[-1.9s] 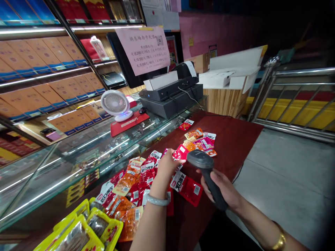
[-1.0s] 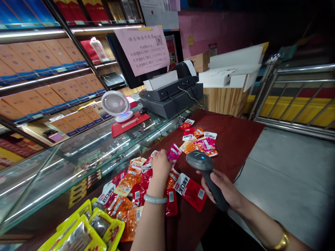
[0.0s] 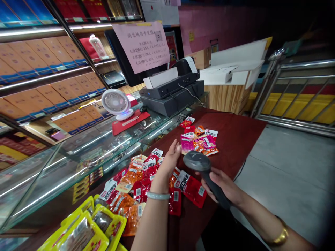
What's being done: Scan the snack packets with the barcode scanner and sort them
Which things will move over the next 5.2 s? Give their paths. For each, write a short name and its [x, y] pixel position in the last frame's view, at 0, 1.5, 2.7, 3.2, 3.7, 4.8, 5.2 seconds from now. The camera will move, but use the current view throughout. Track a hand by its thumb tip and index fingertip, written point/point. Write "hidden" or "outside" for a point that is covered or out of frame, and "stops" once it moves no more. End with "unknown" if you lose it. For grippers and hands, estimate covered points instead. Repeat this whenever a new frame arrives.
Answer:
magenta snack packet: [187, 144] hidden [178, 145] stops
red and white snack packet: [191, 188] [185, 140] hidden hidden hidden hidden hidden
orange snack packet: [173, 176] [173, 176] [170, 155] [188, 154] [188, 154] hidden hidden
red and white snack packet: hidden hidden hidden [165, 170] [171, 151] [185, 151] [185, 151]
left hand: [179, 147]/[180, 144] [174, 145]/[172, 144] [164, 143]/[160, 146] [169, 168]/[164, 161] [168, 144]/[165, 145] [165, 164]/[159, 161] [161, 159]/[154, 154]
right hand: [209, 173]/[198, 176] [209, 171]/[198, 173] [209, 175]/[198, 180] [208, 174]/[200, 181] stops

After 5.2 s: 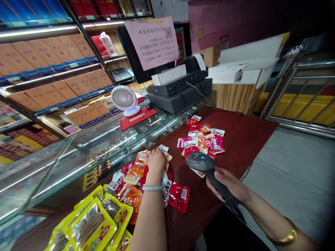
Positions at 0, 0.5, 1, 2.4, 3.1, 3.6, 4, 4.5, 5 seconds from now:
red and white snack packet: [163, 151] [168, 157] [173, 146] [206, 147] [206, 147] [206, 147] hidden hidden hidden
orange snack packet: hidden hidden hidden [167, 158] [179, 155] [184, 157] [192, 142] [195, 135] [195, 135]
red and white snack packet: hidden hidden hidden hidden [172, 167] [172, 167] [172, 167] [171, 167] [174, 148]
left hand: [166, 154]/[159, 150] [168, 152]/[166, 150] [171, 141]/[167, 146] [169, 159]/[162, 156] [177, 144]/[177, 149] [180, 149]/[178, 152] [182, 147]/[182, 142] [173, 168]/[170, 160] [171, 141]/[168, 143]

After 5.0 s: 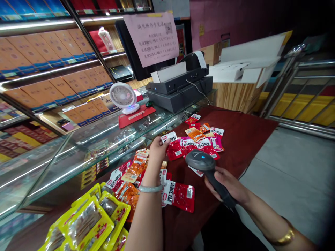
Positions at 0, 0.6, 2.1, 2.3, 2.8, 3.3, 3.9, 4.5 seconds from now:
gray barcode scanner: [205, 167] [205, 167] [204, 167] [200, 179] [196, 181] [191, 188] [189, 187] [212, 170]
red and white snack packet: [173, 146] [180, 145] [189, 150] [189, 150] [189, 150] [189, 150] [189, 150] hidden
red and white snack packet: hidden hidden [156, 179] [158, 180] [159, 178] [159, 168] [160, 166] [193, 143]
left hand: [170, 139]/[166, 142] [174, 140]/[173, 142] [159, 164]/[160, 161] [157, 179]/[156, 167] [157, 181]/[152, 169] [150, 168]/[150, 172] [153, 166]/[152, 171] [185, 141]/[185, 144]
right hand: [215, 172]/[204, 177] [215, 173]/[205, 177] [212, 172]/[204, 176] [206, 185]/[205, 190] [204, 189]/[201, 195] [199, 199]/[196, 200] [198, 197]/[190, 197] [217, 176]/[215, 183]

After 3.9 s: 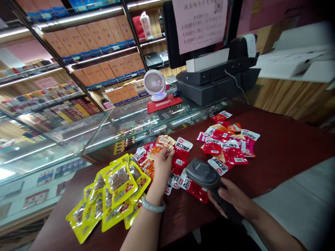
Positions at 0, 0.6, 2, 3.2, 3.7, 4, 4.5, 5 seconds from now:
gray barcode scanner: [208, 179] [238, 171] [239, 182] [214, 174] [219, 170] [222, 171] [223, 187] [221, 184]
red and white snack packet: [180, 153] [219, 140] hidden hidden hidden hidden hidden hidden
red and white snack packet: [193, 186] [193, 186] [215, 149] hidden hidden hidden hidden hidden
orange snack packet: hidden hidden hidden [183, 150] [192, 152] [214, 139] [220, 144] [220, 144]
red and white snack packet: hidden hidden hidden [193, 181] [193, 181] [193, 181] [192, 179] [193, 171]
left hand: [173, 151]/[172, 155] [210, 136]/[208, 139] [207, 153]/[202, 142] [174, 151]/[176, 153] [183, 150]/[186, 154] [204, 140]/[204, 136] [191, 178]/[176, 171] [185, 174]/[184, 164]
right hand: [217, 190]/[206, 189] [244, 179]/[237, 184] [247, 194]/[241, 201] [220, 183]/[214, 181] [226, 179]/[222, 183] [229, 182]/[224, 184] [233, 200]/[224, 198] [232, 195]/[224, 197]

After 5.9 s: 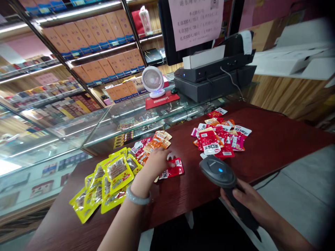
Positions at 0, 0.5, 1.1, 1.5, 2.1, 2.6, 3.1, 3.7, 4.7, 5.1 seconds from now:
gray barcode scanner: [222, 178] [206, 178] [215, 169] [197, 162] [193, 167] [194, 160] [196, 160] [192, 160] [192, 158] [187, 154]
red and white snack packet: [173, 168] [177, 163] [203, 139] [183, 136] [183, 136] [183, 136] [183, 136] [183, 136] hidden hidden
orange snack packet: hidden [158, 144] [158, 144] [157, 143] [156, 138] [171, 134] [183, 129] stops
orange snack packet: hidden hidden hidden hidden [166, 149] [166, 149] [166, 149] [171, 149] [208, 133] [208, 133]
left hand: [173, 164]/[173, 153] [175, 165]/[169, 159] [198, 144]/[196, 138] [155, 145]/[149, 140] [155, 142]/[153, 141] [167, 136]/[167, 138] [164, 151]/[160, 143] [170, 156]/[166, 146] [157, 141]/[150, 139] [150, 141]/[150, 140]
right hand: [231, 190]/[225, 196] [214, 188]/[208, 189] [219, 178]/[216, 183] [201, 171]/[200, 172] [196, 174]/[194, 173] [200, 166]/[196, 168] [201, 166]/[200, 169] [198, 165]/[195, 168] [196, 165]/[194, 167] [191, 160]/[191, 164]

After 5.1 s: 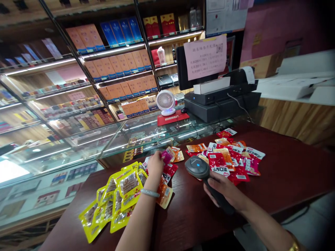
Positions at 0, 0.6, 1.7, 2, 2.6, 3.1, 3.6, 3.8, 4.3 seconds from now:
magenta snack packet: [166, 157] [178, 164] hidden hidden [189, 171] [189, 171] [189, 171] hidden hidden
orange snack packet: [172, 151] [172, 151] [179, 152] [182, 151] [222, 153] stops
orange snack packet: [178, 156] [178, 156] hidden hidden [179, 158] [184, 158] [200, 158] stops
red and white snack packet: [170, 171] [170, 171] [170, 171] [170, 171] [170, 171] [170, 171] [170, 171] [170, 171] [180, 164]
left hand: [162, 157]/[162, 155] [176, 161]/[175, 158] [171, 150]/[171, 154] [175, 149]/[175, 152] [177, 162]/[172, 155] [182, 163]/[178, 155] [177, 157]/[178, 149] [169, 170]/[163, 166] [179, 169]/[173, 162]
right hand: [207, 179]/[206, 184] [206, 175]/[203, 180] [202, 179]/[202, 185] [205, 178]/[204, 184] [209, 177]/[206, 182] [211, 173]/[207, 179] [209, 180]/[206, 184] [205, 183]/[203, 188] [204, 181]/[202, 186]

